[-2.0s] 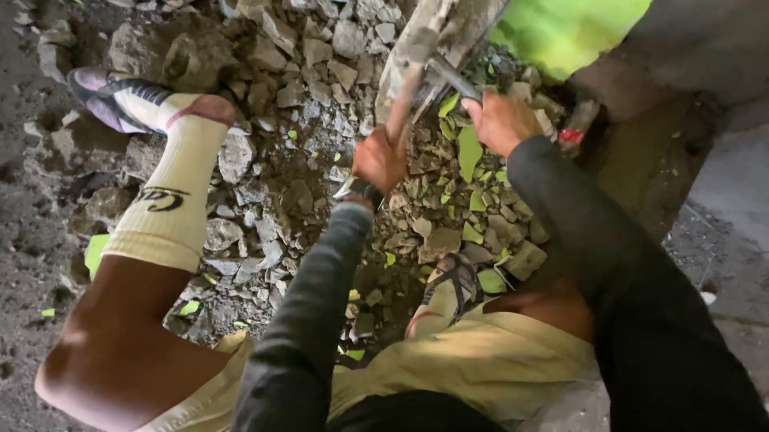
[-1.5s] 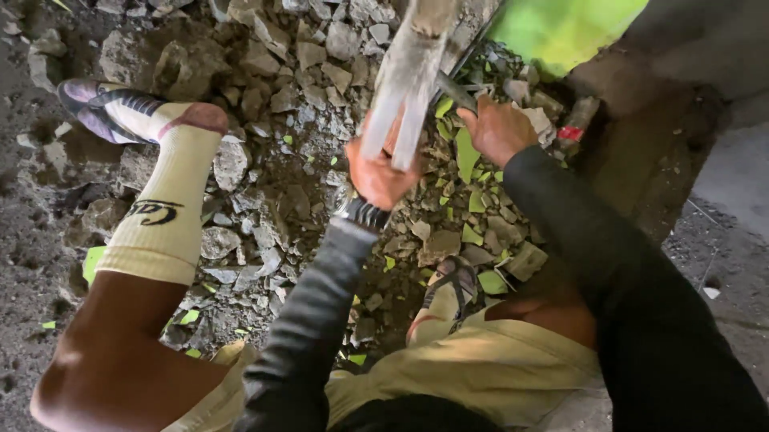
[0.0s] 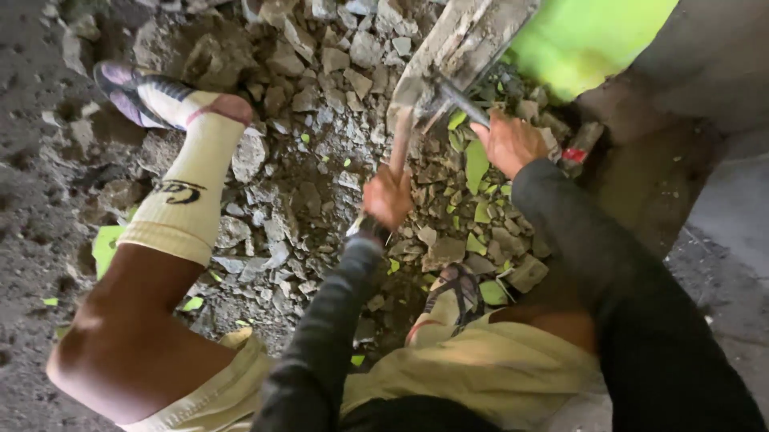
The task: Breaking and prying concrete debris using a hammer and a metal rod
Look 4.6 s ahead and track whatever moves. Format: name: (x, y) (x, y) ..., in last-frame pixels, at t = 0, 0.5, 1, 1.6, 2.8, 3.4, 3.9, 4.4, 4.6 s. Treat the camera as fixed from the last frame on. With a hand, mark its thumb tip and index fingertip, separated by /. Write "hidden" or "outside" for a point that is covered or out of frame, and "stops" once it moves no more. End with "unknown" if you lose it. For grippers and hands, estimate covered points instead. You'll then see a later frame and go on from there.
claw hammer with wooden handle: (401, 134) (382, 224) (376, 219) (393, 132) (382, 155) (418, 137) (382, 188) (415, 133) (372, 151)
left hand: (412, 160)/(400, 165) (375, 254)/(371, 254) (380, 241)/(379, 240) (410, 160)/(389, 134) (415, 197)/(424, 190) (429, 154)/(419, 119) (387, 213)/(407, 228) (424, 154)/(439, 177) (407, 178)/(420, 193)

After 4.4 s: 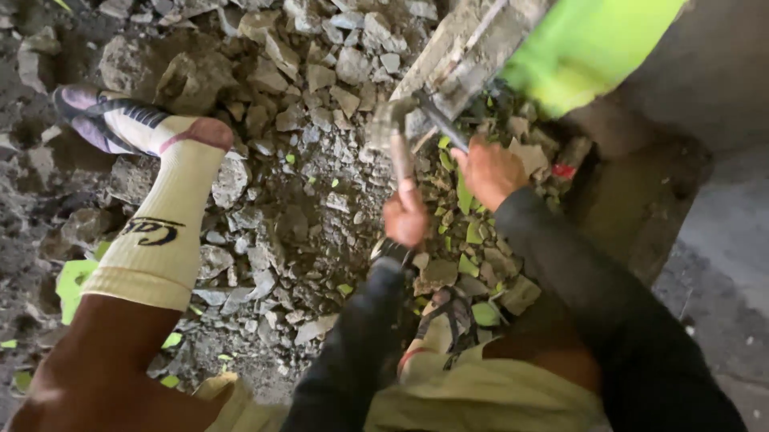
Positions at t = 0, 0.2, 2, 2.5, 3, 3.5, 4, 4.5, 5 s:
claw hammer with wooden handle: (401, 161) (358, 182) (400, 156) (347, 251) (342, 247) (345, 246) (381, 183) (441, 135) (465, 140)
dark metal chisel rod: (446, 126) (442, 129) (448, 123) (480, 164) (505, 89) (499, 104) (491, 102) (481, 108) (486, 127)
left hand: (410, 182)/(426, 205) (394, 210)/(408, 224) (424, 194)/(416, 192) (358, 258)/(366, 281) (364, 255)/(358, 269) (360, 259)/(352, 262) (381, 226)/(375, 232) (431, 174)/(436, 124) (437, 186)/(420, 176)
right hand: (457, 154)/(479, 151) (453, 157)/(478, 154) (456, 153)/(480, 151) (496, 169)/(512, 173) (505, 119)/(524, 123) (504, 124)/(521, 118) (504, 124)/(522, 118) (493, 125)/(515, 119) (489, 136)/(511, 138)

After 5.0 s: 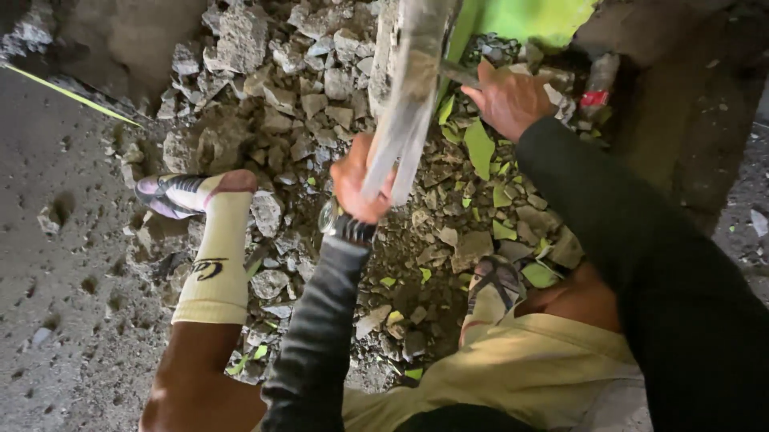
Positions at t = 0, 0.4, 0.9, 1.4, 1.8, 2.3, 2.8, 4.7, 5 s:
claw hammer with wooden handle: (406, 102) (386, 93) (393, 113) (390, 111) (362, 130) (400, 107) (391, 101) (394, 72) (368, 179)
dark metal chisel rod: (463, 77) (445, 81) (448, 75) (449, 79) (444, 79) (456, 80) (453, 61) stops
left hand: (392, 152)/(382, 149) (380, 134)/(381, 139) (387, 150)/(379, 162) (385, 136)/(380, 134) (383, 161)/(379, 146) (392, 146)/(389, 142) (385, 143)/(382, 159) (388, 112)/(381, 125) (376, 203)/(382, 227)
right hand: (469, 84)/(493, 77) (462, 99)/(478, 78) (461, 95)/(477, 85) (466, 95)/(480, 82) (466, 95)/(484, 96) (466, 94)/(485, 91) (469, 86)/(488, 78) (467, 79)/(486, 75) (465, 87)/(484, 96)

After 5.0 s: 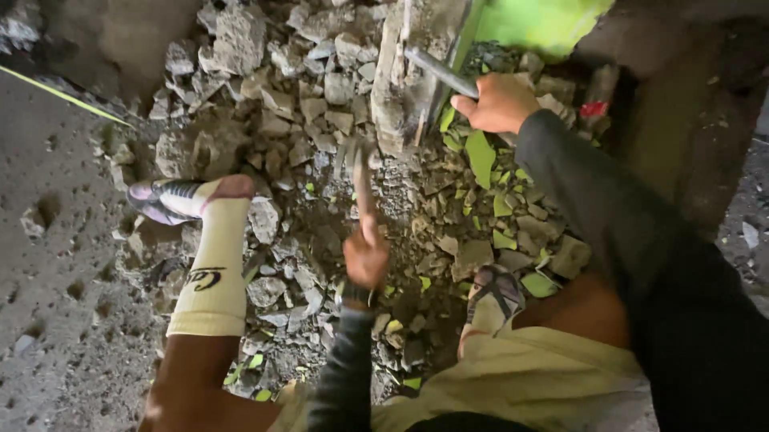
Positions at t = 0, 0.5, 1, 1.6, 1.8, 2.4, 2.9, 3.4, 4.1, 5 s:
claw hammer with wooden handle: (364, 198) (368, 252) (363, 255) (355, 259) (356, 258) (351, 262) (349, 259) (349, 260) (389, 258) (421, 254)
dark metal chisel rod: (449, 77) (444, 156) (467, 115) (478, 98) (458, 114) (413, 98) (393, 89) (394, 107) (425, 310) (279, 250)
left hand: (372, 223)/(380, 246) (372, 266)/(386, 285) (377, 275)/(382, 285) (361, 265)/(378, 279) (368, 268)/(383, 280) (358, 266)/(381, 284) (357, 268)/(376, 281) (366, 268)/(375, 279) (400, 281)/(390, 290) (301, 294)/(295, 293)
right hand: (462, 106)/(480, 115) (437, 166)/(457, 179) (470, 141)/(485, 146) (468, 105)/(471, 106) (452, 123)/(456, 124) (423, 126)/(428, 101) (412, 119)/(415, 92) (411, 133)/(416, 112) (429, 288)/(423, 281) (414, 252)/(411, 267)

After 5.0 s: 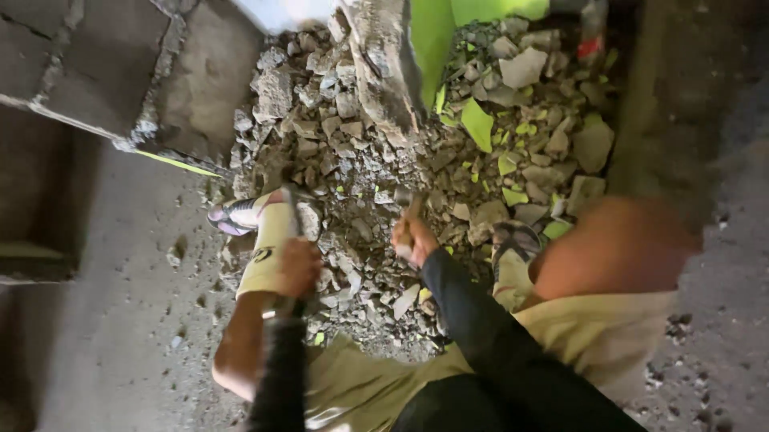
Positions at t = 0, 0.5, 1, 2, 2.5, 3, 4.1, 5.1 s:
claw hammer with wooden handle: (412, 216) (403, 155) (527, 157) (457, 132) (426, 142) (449, 152) (523, 120) (434, 137)
dark metal chisel rod: (292, 228) (270, 200) (259, 232) (241, 230) (230, 232) (214, 245) (216, 258) (229, 233)
left hand: (315, 264)/(310, 263) (279, 231)/(269, 229) (257, 263)/(254, 253) (245, 258)/(246, 261) (240, 268)/(238, 261) (223, 275)/(229, 273) (221, 278)/(229, 280) (227, 258)/(244, 260)
right hand: (407, 216)/(404, 228) (392, 166)/(391, 172) (476, 164)/(478, 159) (456, 136)/(440, 157) (423, 154)/(419, 169) (445, 153)/(429, 159) (507, 125)/(484, 134) (440, 146)/(428, 165)

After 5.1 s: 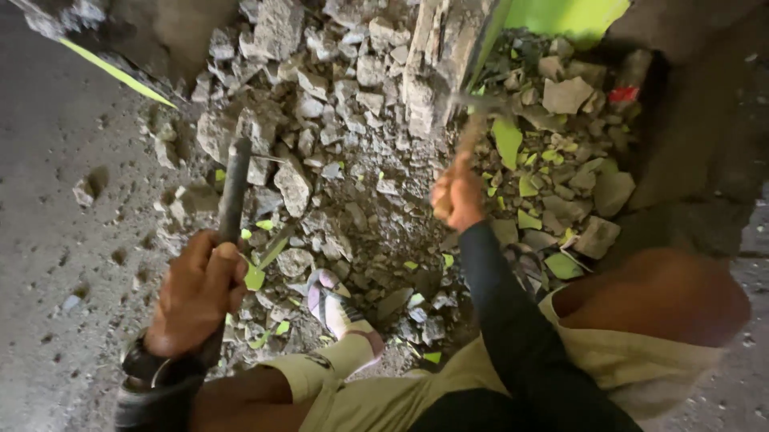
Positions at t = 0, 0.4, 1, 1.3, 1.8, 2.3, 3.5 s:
claw hammer with wooden handle: (469, 142) (510, 154) (538, 143) (494, 132) (459, 128) (466, 149) (386, 180)
dark metal chisel rod: (229, 216) (182, 215) (194, 221) (227, 227) (230, 218) (210, 213) (208, 219)
left hand: (225, 248)/(243, 251) (192, 244)/(204, 249) (205, 251)/(215, 251) (230, 252)/(238, 257) (233, 243)/(238, 255) (218, 244)/(223, 249) (220, 251)/(222, 259)
right hand: (473, 153)/(454, 170) (496, 155)/(473, 165) (489, 148)/(489, 161) (498, 134)/(478, 154) (473, 136)/(448, 156) (482, 147)/(450, 172) (388, 215)/(393, 209)

